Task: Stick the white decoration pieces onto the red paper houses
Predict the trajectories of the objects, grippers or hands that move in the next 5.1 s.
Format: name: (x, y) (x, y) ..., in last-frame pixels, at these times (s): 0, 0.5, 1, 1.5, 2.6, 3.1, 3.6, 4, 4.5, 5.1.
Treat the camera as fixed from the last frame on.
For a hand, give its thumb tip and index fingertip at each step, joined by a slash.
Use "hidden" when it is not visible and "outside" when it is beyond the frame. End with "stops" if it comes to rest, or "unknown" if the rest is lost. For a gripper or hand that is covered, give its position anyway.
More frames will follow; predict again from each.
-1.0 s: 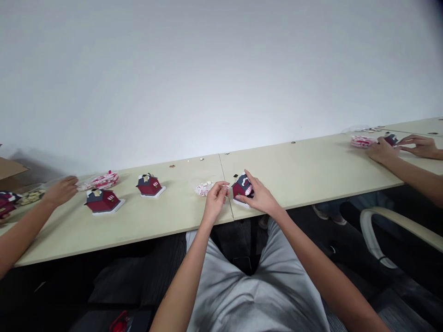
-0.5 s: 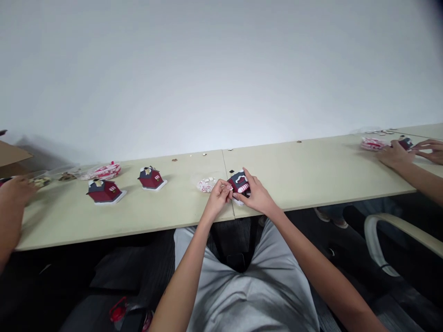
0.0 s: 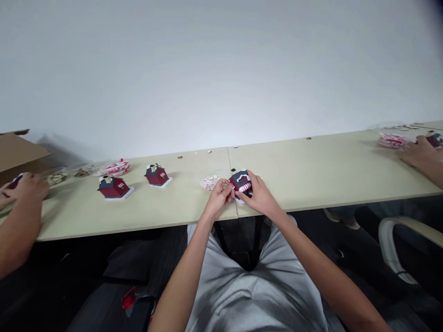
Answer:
red paper house: (242, 184) (243, 187) (244, 187) (241, 188) (245, 189) (232, 201) (135, 206) (134, 195) (133, 193) (131, 191)
red paper house: (434, 140) (434, 140) (434, 140) (434, 140) (434, 140) (434, 140) (307, 162) (291, 167) (258, 179) (250, 180)
white window decoration piece: (233, 188) (233, 190) (234, 192) (233, 192) (238, 196) (233, 206) (141, 206) (139, 193) (138, 192) (136, 190)
left hand: (234, 184)/(230, 187) (237, 187)/(231, 188) (238, 189)/(233, 191) (237, 188)/(231, 190) (240, 194)/(237, 182) (233, 208)/(225, 183) (143, 205)/(123, 199) (142, 193)/(126, 188) unknown
right hand: (238, 193)/(246, 171) (240, 193)/(247, 174) (242, 195)/(248, 176) (240, 195)/(247, 175) (244, 198)/(249, 176) (243, 204)/(239, 174) (307, 159)/(319, 149) (292, 168)/(300, 158) (265, 186)/(267, 170) (249, 186)/(254, 171)

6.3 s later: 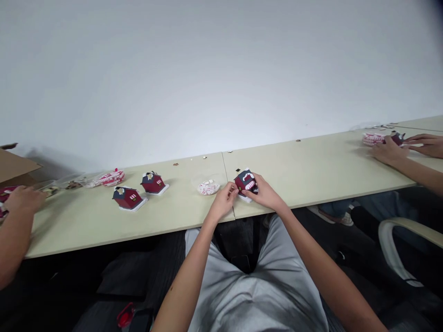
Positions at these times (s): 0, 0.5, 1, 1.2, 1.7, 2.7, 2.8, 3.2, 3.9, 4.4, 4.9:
white window decoration piece: (233, 191) (233, 192) (234, 190) (234, 192) (235, 190) (237, 192) (238, 192) (239, 192) stops
left hand: (238, 190)/(238, 191) (239, 193)/(239, 190) (238, 191)/(236, 189) (238, 191)/(236, 190) (238, 190)/(235, 189) (240, 192)/(237, 193) (240, 192)/(238, 194) (242, 193)/(237, 194) (243, 194)/(238, 180) stops

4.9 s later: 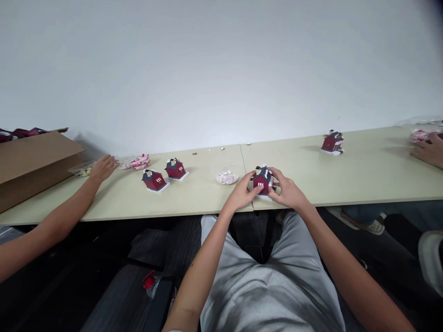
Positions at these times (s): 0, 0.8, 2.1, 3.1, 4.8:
red paper house: (262, 182) (261, 184) (259, 182) (256, 182) (140, 182)
left hand: (263, 186)/(258, 172) (264, 188)/(258, 169) (262, 187)/(255, 168) (260, 185)/(253, 170) (165, 153)/(162, 148)
right hand: (268, 189)/(265, 169) (269, 189)/(266, 169) (269, 184)/(268, 170) (266, 186)/(265, 173) (320, 144)/(343, 133)

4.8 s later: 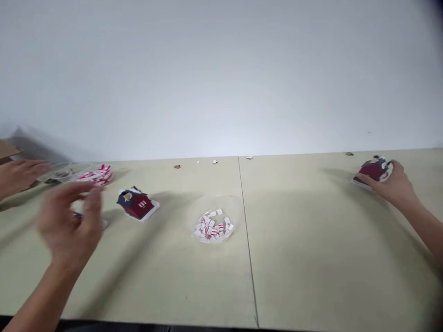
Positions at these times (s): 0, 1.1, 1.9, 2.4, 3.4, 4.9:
red paper house: (372, 172) (325, 184) (330, 266) (348, 288) (337, 287) outside
left hand: (100, 195)/(99, 183) (222, 225)/(220, 224) (210, 227)/(209, 227) (212, 230)/(210, 229) (212, 231)/(214, 229) (282, 262)/(279, 255)
right hand: (356, 174)/(391, 161) (312, 185)/(323, 166) (288, 236)/(311, 195) (295, 249)/(312, 205) (295, 251)/(310, 208) (288, 267)/(305, 218)

